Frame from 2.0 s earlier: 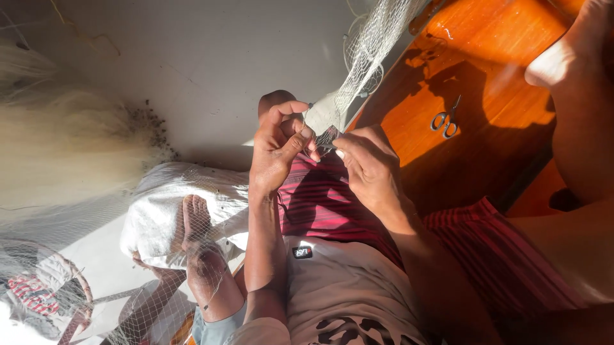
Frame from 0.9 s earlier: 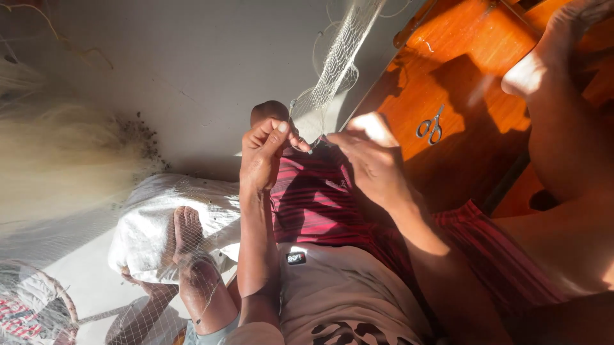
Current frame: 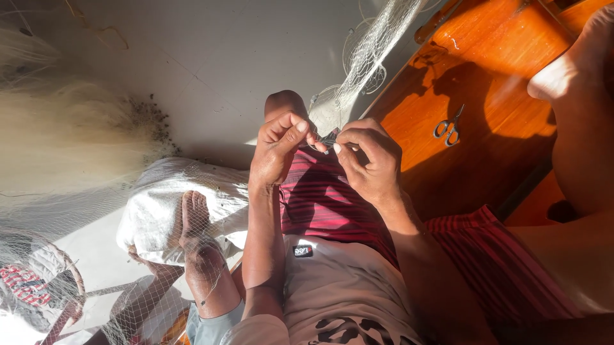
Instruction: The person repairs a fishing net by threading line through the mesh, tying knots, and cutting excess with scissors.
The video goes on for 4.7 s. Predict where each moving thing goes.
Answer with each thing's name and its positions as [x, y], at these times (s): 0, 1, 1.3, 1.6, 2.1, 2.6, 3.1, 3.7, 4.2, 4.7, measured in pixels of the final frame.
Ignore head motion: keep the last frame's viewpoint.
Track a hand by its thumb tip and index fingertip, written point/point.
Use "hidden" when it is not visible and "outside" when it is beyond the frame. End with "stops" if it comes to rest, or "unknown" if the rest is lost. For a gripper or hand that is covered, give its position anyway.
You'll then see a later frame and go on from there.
white mesh fishing net: [357, 75] [360, 79] [361, 78] [368, 65] [370, 73] [369, 77] [372, 75] [375, 76] stops
small netting needle with line: [334, 143] [343, 143] [349, 134] [357, 121] [390, 137] [345, 145] stops
left hand: [309, 123]/[312, 137] [309, 125]/[313, 137] [310, 127]/[311, 134] [323, 143]/[320, 129] [323, 149]/[320, 132] [330, 142]/[325, 129] stops
right hand: [335, 141]/[337, 142] [355, 142]/[342, 141] [365, 151]/[355, 148] [375, 110]/[360, 111] [395, 132]/[384, 113] [353, 145]/[347, 140] stops

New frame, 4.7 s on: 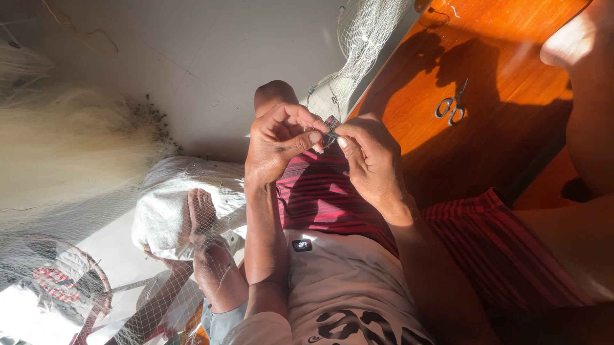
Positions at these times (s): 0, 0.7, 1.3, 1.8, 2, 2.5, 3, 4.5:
white mesh fishing net: [358, 63] [359, 66] [366, 69] [362, 64] [360, 64] [355, 63] [349, 59] [318, 60]
small netting needle with line: [334, 135] [370, 145] [400, 153] [429, 168] [417, 190] [361, 232] hidden hidden
left hand: [320, 136]/[311, 120] [321, 137]/[317, 120] [319, 129]/[318, 118] [327, 135]/[318, 114] [327, 134]/[318, 110] [322, 128]/[310, 99] [310, 122]/[297, 100] [284, 118]/[271, 97]
right hand: [341, 134]/[335, 131] [331, 162]/[327, 153] [388, 166]/[388, 163] [406, 179]/[399, 172] [395, 199]/[387, 196] [361, 226]/[355, 236] [334, 216]/[328, 221] [324, 108]/[323, 126]

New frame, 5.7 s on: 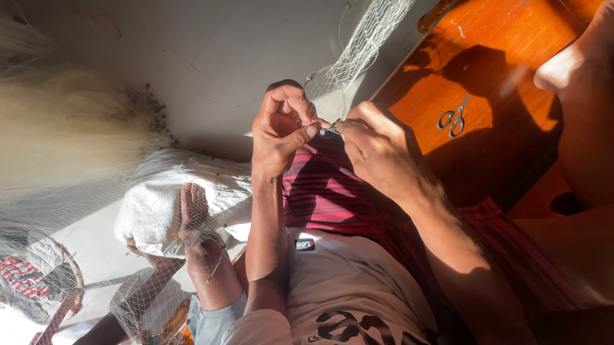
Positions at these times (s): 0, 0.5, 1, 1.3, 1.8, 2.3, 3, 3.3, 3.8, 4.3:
small netting needle with line: [335, 130] [336, 130] [338, 128] [336, 129] [335, 130] [340, 127] [340, 139] [378, 169] [422, 182] [403, 164]
left hand: [316, 126]/[297, 89] [319, 128]/[302, 91] [323, 134]/[306, 90] [324, 135]/[305, 87] [321, 132]/[303, 85] [325, 128]/[305, 85] [326, 130]/[310, 89] [326, 129]/[309, 89] [326, 132]/[315, 97] [322, 127]/[315, 118]
right hand: [351, 125]/[343, 141] [349, 129]/[341, 133] [348, 134]/[343, 128] [346, 134]/[342, 127] [342, 133]/[336, 118] [346, 129]/[336, 112] [341, 136]/[337, 114] [378, 166]/[373, 142] [432, 184]/[408, 166] [401, 172]/[396, 160]

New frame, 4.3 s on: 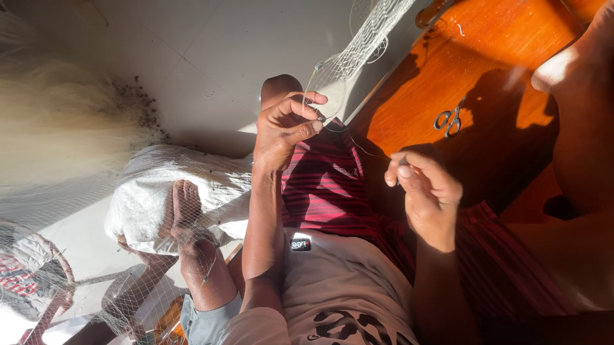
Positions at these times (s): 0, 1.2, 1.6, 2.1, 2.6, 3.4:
white mesh fishing net: [355, 54] [367, 59] [369, 57] [352, 56] [362, 62] [355, 58]
small netting needle with line: [403, 165] [332, 131] [335, 131] [326, 134] [318, 137] [309, 139]
left hand: [322, 126]/[316, 116] [324, 130]/[322, 120] [323, 132]/[322, 122] [313, 135]/[305, 129] [309, 135]/[307, 129] [296, 130]/[293, 130]
right hand: [400, 172]/[396, 160] [342, 127]/[334, 130] [340, 131]/[339, 129] [332, 130]/[334, 131] [326, 134]/[324, 136] [320, 139]/[316, 147]

